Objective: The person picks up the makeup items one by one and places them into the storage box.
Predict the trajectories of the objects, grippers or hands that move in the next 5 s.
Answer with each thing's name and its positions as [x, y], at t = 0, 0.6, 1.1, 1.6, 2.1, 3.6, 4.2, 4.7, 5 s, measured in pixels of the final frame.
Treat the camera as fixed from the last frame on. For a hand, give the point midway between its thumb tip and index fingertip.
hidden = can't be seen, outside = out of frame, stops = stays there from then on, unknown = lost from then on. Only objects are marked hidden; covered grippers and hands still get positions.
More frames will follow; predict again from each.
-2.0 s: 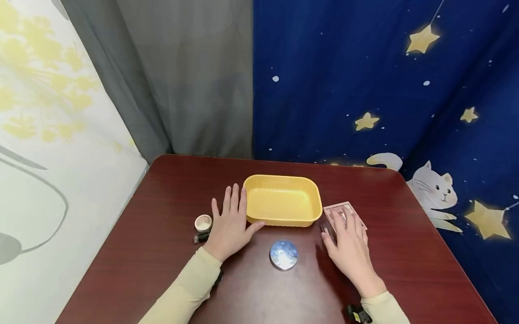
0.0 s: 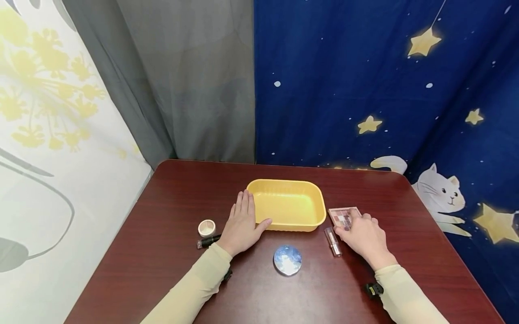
pink eyeshadow palette: [348, 222] [345, 207] [336, 199] [319, 194] [310, 195] [295, 208] stops
right hand: [340, 219] [338, 206] [329, 199] [312, 196] [303, 199] [290, 211] stops

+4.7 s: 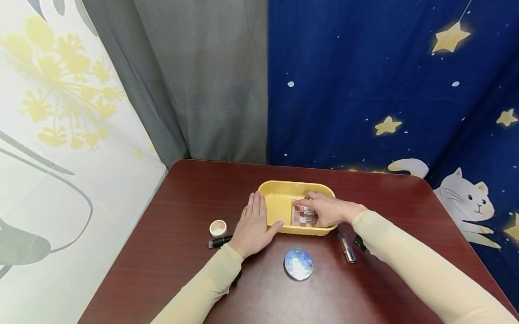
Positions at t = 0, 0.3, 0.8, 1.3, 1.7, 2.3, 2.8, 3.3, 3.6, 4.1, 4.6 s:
right hand: [299, 217] [300, 217] [299, 217] [299, 217] [299, 216] [299, 216] [304, 216] [310, 216] [314, 217] [324, 218] [335, 215]

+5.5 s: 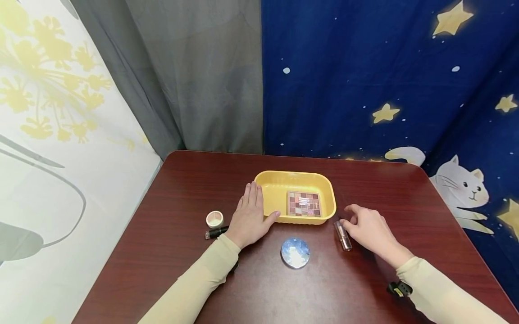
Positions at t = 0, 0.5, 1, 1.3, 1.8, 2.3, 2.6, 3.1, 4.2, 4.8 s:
shiny rose-gold lip gloss tube: [343, 235] [343, 236] [343, 236] [343, 236] [343, 236] [344, 233] [345, 228] [346, 217] [333, 191] [324, 189]
right hand: [339, 216] [338, 225] [337, 229] [337, 231] [339, 231] [340, 228] [341, 222] [343, 211] [327, 191] [315, 187]

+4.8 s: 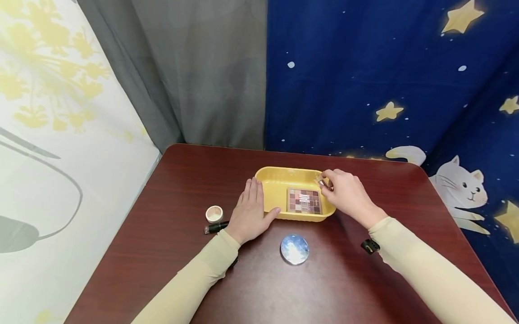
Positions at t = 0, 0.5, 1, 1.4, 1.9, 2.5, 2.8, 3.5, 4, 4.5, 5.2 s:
shiny rose-gold lip gloss tube: [326, 186] [319, 185] [315, 184] [312, 183] stops
right hand: [317, 184] [310, 183] [307, 182] [305, 183] [304, 184] [304, 183] [303, 183] [302, 183] [300, 184] [300, 187] [304, 185]

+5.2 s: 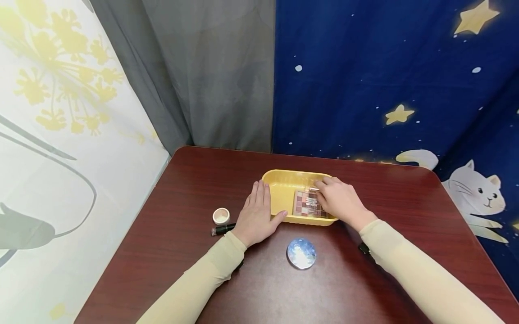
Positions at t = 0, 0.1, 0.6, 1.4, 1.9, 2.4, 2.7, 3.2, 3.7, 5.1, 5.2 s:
right hand: [312, 189] [313, 189] [324, 191] [330, 196] stops

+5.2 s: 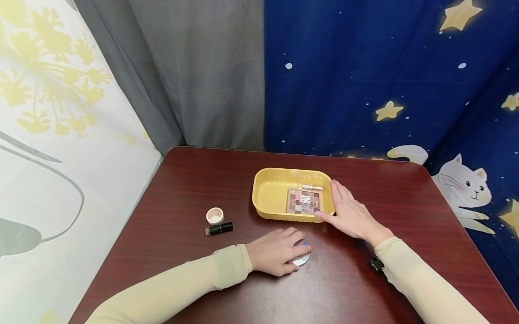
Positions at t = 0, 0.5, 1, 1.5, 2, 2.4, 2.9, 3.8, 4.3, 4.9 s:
round blue compact: [297, 252] [297, 253] [296, 247] [293, 232] [288, 216] [283, 203] [278, 195] [276, 200] [277, 202] [279, 203]
left hand: [300, 259] [300, 260] [299, 255] [296, 239] [290, 223] [285, 208] [280, 198] [274, 205] stops

